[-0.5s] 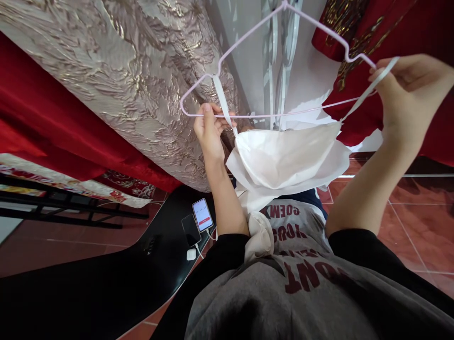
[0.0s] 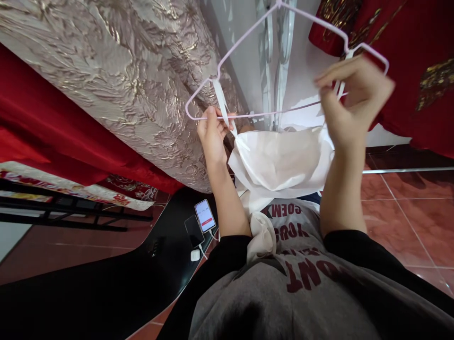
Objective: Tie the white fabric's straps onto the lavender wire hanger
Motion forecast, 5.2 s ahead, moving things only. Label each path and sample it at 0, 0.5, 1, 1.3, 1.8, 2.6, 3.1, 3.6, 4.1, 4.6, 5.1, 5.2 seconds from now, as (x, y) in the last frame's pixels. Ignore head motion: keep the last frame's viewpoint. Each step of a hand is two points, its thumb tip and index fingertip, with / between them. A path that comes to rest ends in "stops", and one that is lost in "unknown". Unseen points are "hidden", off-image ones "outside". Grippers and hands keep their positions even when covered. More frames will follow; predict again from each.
lavender wire hanger: (284, 66) (284, 68) (281, 67) (277, 66) (269, 64) (282, 64) (281, 65) (282, 68) (282, 68) (284, 68) (277, 66) (278, 64)
white fabric garment with straps: (279, 167) (279, 171) (269, 167) (270, 169) (274, 169) (276, 167) (285, 167) (274, 170) (272, 167) (273, 169) (275, 169) (280, 168)
left hand: (210, 97)/(219, 117) (212, 104)/(230, 119) (174, 107)/(174, 100) (200, 105)/(207, 107) (209, 101)/(217, 105) (225, 110)/(223, 105) (225, 110)/(224, 108) (228, 108)/(225, 109) (192, 107)/(187, 105) unknown
right hand: (319, 84)/(313, 91) (284, 116)/(281, 118) (279, 121)/(276, 117) (298, 108)/(295, 95) (323, 101)/(322, 90) (348, 50)/(341, 35) (414, 89)/outside (296, 104)/(297, 92) (298, 101)/(301, 88) (295, 107)/(296, 90) (323, 92)/(336, 73) (357, 80)/(373, 69)

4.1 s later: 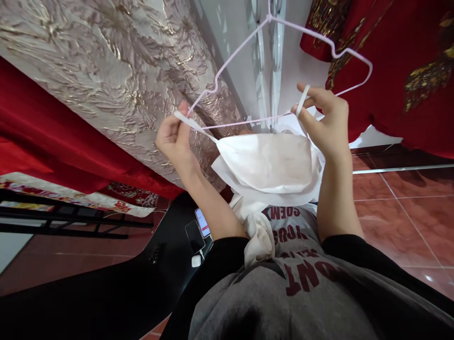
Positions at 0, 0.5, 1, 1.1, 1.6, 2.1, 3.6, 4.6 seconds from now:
lavender wire hanger: (274, 76) (275, 76) (269, 74) (271, 72) (274, 70) (275, 71) (270, 75) (264, 75)
white fabric garment with straps: (268, 170) (270, 172) (273, 172) (278, 170) (281, 166) (278, 168) (269, 165) (271, 172)
right hand: (290, 106)/(293, 94) (288, 112)/(289, 96) (315, 97)/(326, 78) (347, 84)/(362, 73) (345, 69)/(345, 61) (338, 58)/(350, 48) (273, 123)/(268, 123) (321, 105)/(326, 82)

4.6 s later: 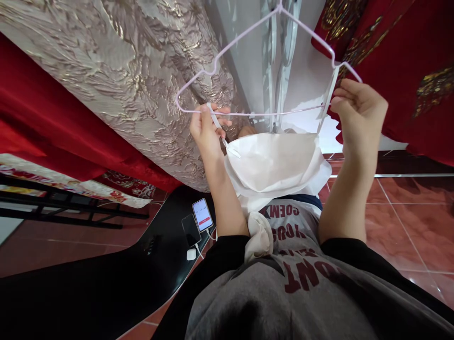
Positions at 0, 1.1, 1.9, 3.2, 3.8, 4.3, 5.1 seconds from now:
lavender wire hanger: (275, 69) (282, 68) (288, 68) (279, 68) (287, 69) (282, 70) (288, 70)
left hand: (191, 97)/(213, 107) (207, 103)/(217, 112) (184, 96)/(183, 94) (203, 96)/(216, 116) (202, 95)/(217, 116) (219, 108)/(227, 117) (154, 100)/(172, 81)
right hand: (330, 105)/(336, 82) (378, 98)/(404, 66) (328, 95)/(318, 77) (364, 93)/(366, 73) (344, 71)/(350, 57) (279, 125)/(274, 114) (285, 122)/(279, 117)

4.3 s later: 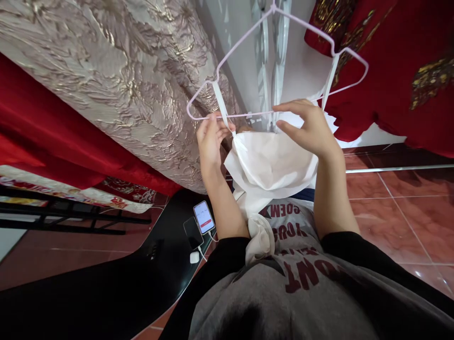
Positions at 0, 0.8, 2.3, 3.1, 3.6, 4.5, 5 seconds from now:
white fabric garment with straps: (271, 169) (271, 165) (274, 165) (270, 168) (273, 166) (276, 169) (282, 163)
left hand: (214, 109)/(224, 118) (148, 105)/(166, 85) (203, 107)/(209, 116) (176, 118)/(157, 103) (211, 80)/(189, 52) (188, 95)/(209, 105) (189, 107)/(203, 108)

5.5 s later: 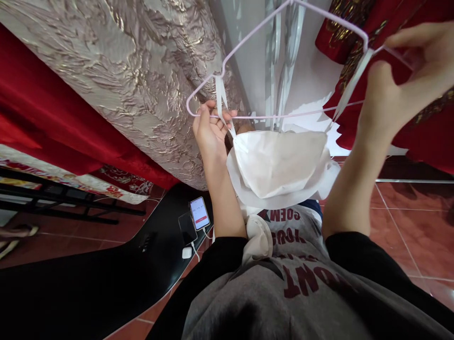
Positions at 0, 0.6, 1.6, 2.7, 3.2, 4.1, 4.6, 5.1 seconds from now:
lavender wire hanger: (295, 66) (293, 69) (278, 68) (282, 68) (285, 68) (290, 68) (292, 66) (285, 67)
left hand: (200, 104)/(212, 105) (223, 108)/(234, 133) (169, 92)/(205, 109) (190, 92)/(208, 113) (190, 95)/(206, 111) (180, 115)/(182, 104) (218, 77)/(223, 82) (183, 98)/(204, 116)
right hand: (373, 65)/(375, 51) (290, 117)/(282, 118) (320, 111)/(330, 87) (323, 110)/(324, 96) (353, 56)/(355, 41) (299, 111)/(301, 108) (303, 111)/(303, 109) (313, 106)/(317, 95)

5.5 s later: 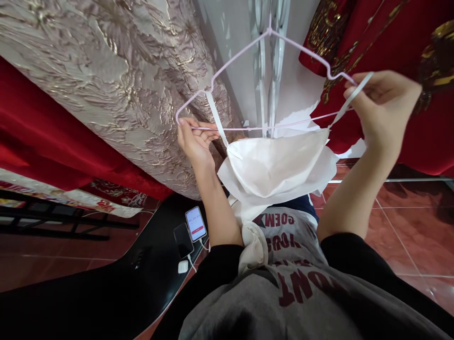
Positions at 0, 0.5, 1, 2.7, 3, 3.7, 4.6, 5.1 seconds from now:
lavender wire hanger: (270, 85) (272, 85) (275, 84) (265, 83) (268, 83) (262, 87) (270, 85) (290, 82)
white fabric garment with straps: (275, 172) (272, 178) (268, 176) (266, 178) (271, 171) (270, 176) stops
left hand: (174, 117)/(192, 127) (179, 112)/(196, 127) (195, 111)/(219, 124) (190, 109)/(211, 122) (190, 109)/(213, 125) (201, 112)/(212, 124) (196, 110)/(210, 124) (181, 138)/(146, 119)
right hand: (340, 90)/(349, 84) (328, 104)/(337, 92) (275, 132)/(272, 126) (314, 98)/(320, 105) (333, 36)/(335, 31) (312, 113)/(313, 102) (300, 102)/(299, 93) (316, 100)/(321, 93)

